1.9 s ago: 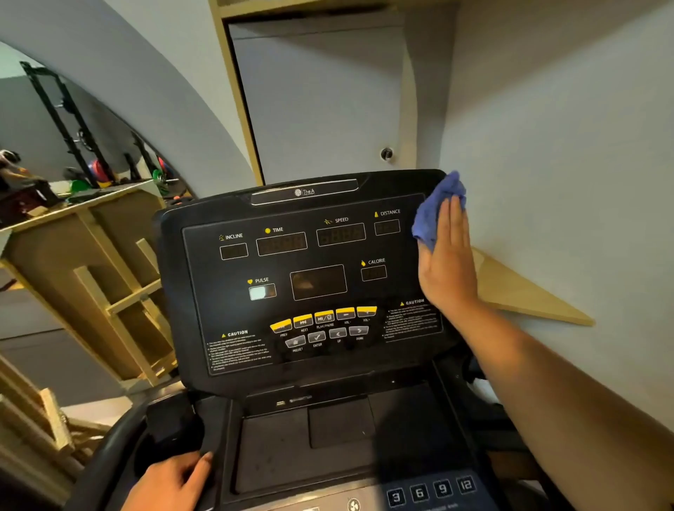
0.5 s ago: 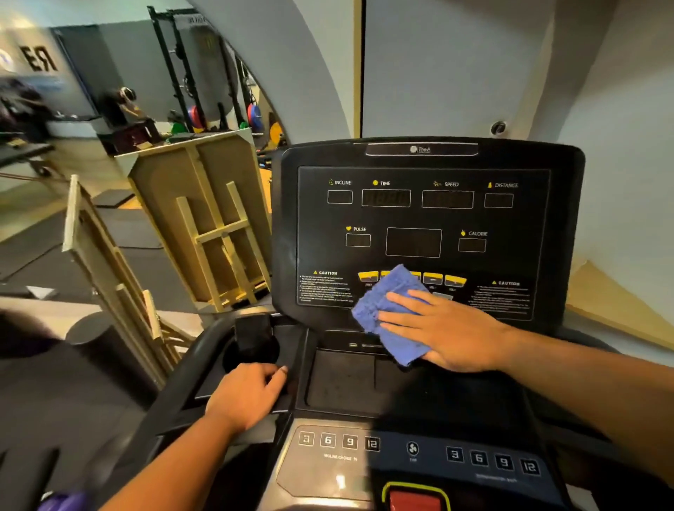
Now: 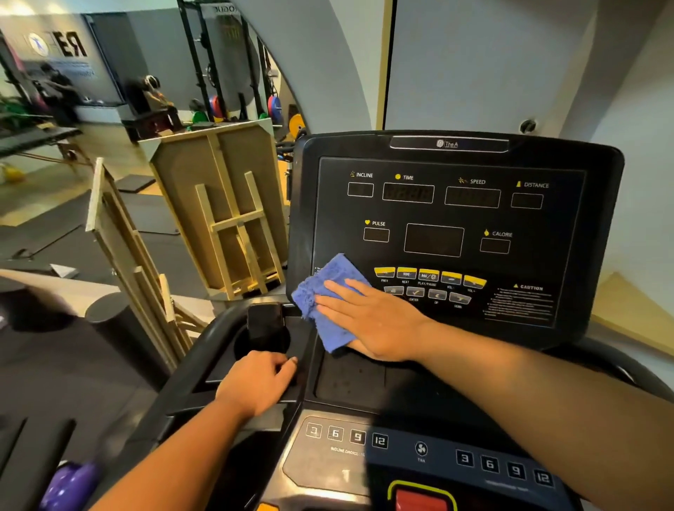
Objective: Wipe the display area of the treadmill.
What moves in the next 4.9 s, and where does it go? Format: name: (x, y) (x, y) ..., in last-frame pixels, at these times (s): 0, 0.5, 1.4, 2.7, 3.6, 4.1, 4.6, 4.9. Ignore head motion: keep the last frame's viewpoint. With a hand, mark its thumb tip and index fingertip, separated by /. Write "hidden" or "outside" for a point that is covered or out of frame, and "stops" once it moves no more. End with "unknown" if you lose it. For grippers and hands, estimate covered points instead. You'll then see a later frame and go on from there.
blue cleaning cloth: (330, 299) (423, 297) (446, 314) (483, 316) (570, 164) (526, 208) (343, 178) (523, 183)
left hand: (293, 356)/(282, 384) (294, 355)/(290, 380) (295, 357)/(289, 386) (299, 353)/(300, 378) (299, 355)/(299, 373) (304, 358)/(292, 374) (302, 353)/(299, 369) (302, 350)/(300, 366)
right hand: (342, 335)/(326, 301) (418, 340)/(406, 299) (448, 358)/(433, 318) (482, 355)/(468, 313) (517, 195)/(547, 157) (479, 241)/(504, 201) (344, 220)/(330, 180) (479, 215)/(503, 178)

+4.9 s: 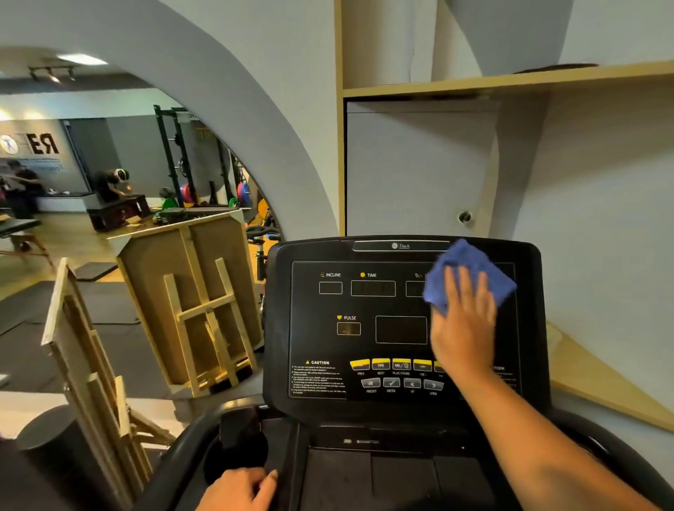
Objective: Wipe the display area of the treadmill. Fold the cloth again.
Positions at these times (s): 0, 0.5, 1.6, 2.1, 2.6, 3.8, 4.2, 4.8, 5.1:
blue cleaning cloth: (468, 276) (308, 371) (310, 393) (376, 480) outside (397, 469) outside (394, 508) (395, 503)
left hand: (282, 462)/(279, 481) (279, 463)/(274, 488) (270, 462)/(258, 497) (320, 476)/(343, 453) outside/(391, 508) (355, 431)/(377, 440) (348, 424)/(354, 456) (358, 470)/(352, 454) (338, 452)/(350, 433)
right hand: (437, 305)/(451, 272) (313, 416)/(295, 376) (285, 446)/(289, 412) (411, 414)/(388, 394) outside/(463, 478) (451, 448)/(422, 454) (425, 507)/(409, 501) (448, 485)/(419, 469) (461, 466)/(445, 441)

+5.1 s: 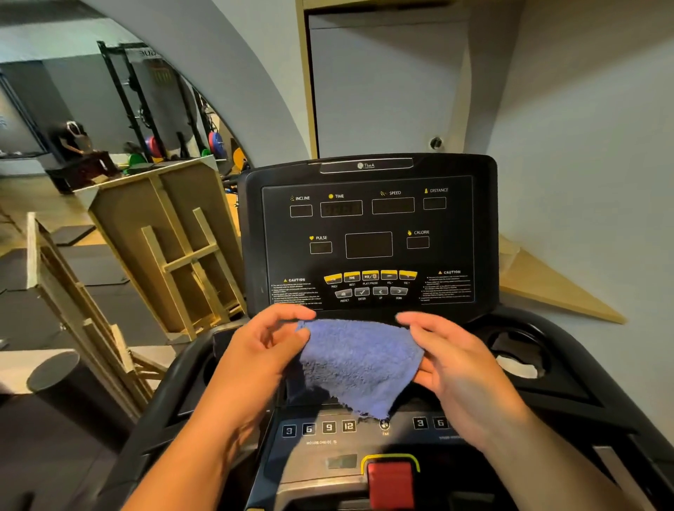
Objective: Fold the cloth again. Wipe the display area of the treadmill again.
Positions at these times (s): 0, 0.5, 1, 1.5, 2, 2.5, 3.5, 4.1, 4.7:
blue cleaning cloth: (356, 362) (363, 331) (415, 295) (428, 326) (440, 349) (443, 353) (457, 340) (474, 314) (489, 205)
left hand: (308, 331)/(316, 314) (327, 320)/(331, 304) (353, 222)/(357, 231) (381, 243)/(385, 241) (415, 338)/(391, 395) (421, 345)/(420, 380) (425, 323)/(435, 317) (287, 323)/(288, 322) (268, 363)/(270, 365)
right hand: (411, 334)/(398, 317) (397, 309)/(390, 301) (480, 198)/(439, 229) (480, 281)/(417, 284) (506, 304)/(438, 296) (520, 301)/(430, 304) (501, 298)/(439, 291) (548, 280)/(519, 289) (465, 211)/(478, 192)

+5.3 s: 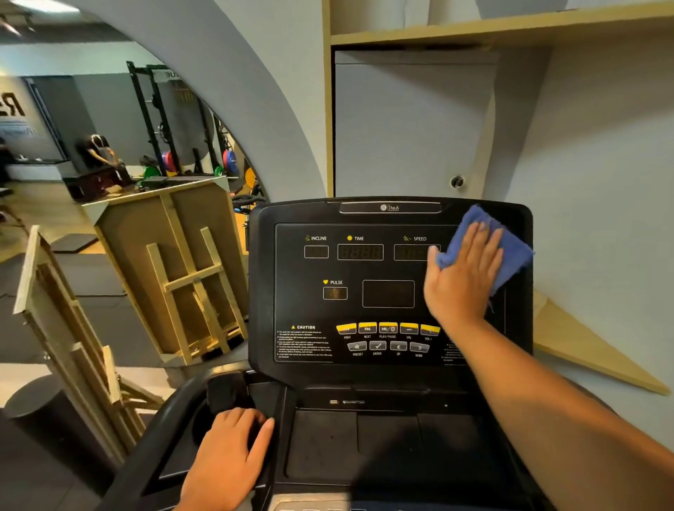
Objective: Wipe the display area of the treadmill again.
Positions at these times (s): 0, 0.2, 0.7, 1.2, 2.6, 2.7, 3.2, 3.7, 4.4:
blue cleaning cloth: (487, 249) (425, 269) (415, 258) (381, 252) (361, 214) (330, 218) (305, 221) (283, 235) (291, 356)
left hand: (271, 420)/(270, 422) (271, 418)/(270, 419) (274, 420)/(268, 421) (277, 421)/(268, 424) (275, 423)/(266, 433) stops
right hand: (436, 248)/(477, 226) (391, 298)/(408, 253) (382, 289)/(397, 243) (350, 284)/(363, 239) (320, 235)/(345, 199) (287, 241)/(309, 200) (270, 245)/(285, 205) (265, 269)/(259, 228) (285, 403)/(265, 366)

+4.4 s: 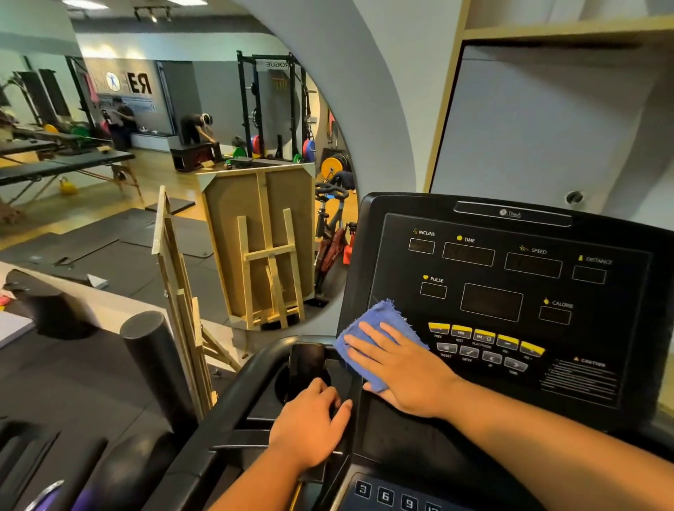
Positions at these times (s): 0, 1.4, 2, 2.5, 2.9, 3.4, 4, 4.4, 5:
blue cleaning cloth: (378, 341) (442, 357) (437, 355) (470, 347) (579, 402) (547, 391) (619, 342) (631, 271) (521, 294)
right hand: (367, 383)/(352, 344) (439, 398)/(418, 360) (432, 395)/(415, 362) (450, 383)/(441, 343) (558, 436)/(540, 392) (534, 426)/(513, 389) (565, 354)/(590, 315) (573, 284)/(598, 247) (487, 324)/(491, 282)

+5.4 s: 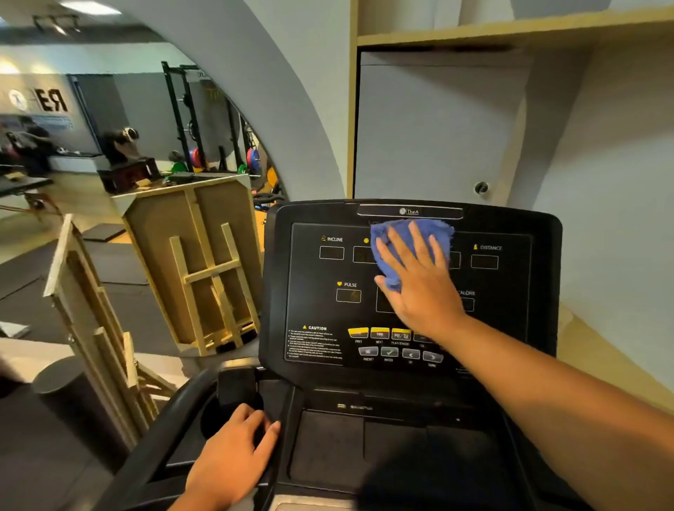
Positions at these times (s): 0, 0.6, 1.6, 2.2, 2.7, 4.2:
blue cleaning cloth: (411, 249) (319, 297) (405, 241) (365, 219) (383, 254) (377, 378)
right hand: (378, 276)/(381, 237) (312, 337)/(296, 301) (362, 258)/(380, 225) (339, 247)/(340, 209) (350, 276)/(361, 237) (349, 416)/(349, 372)

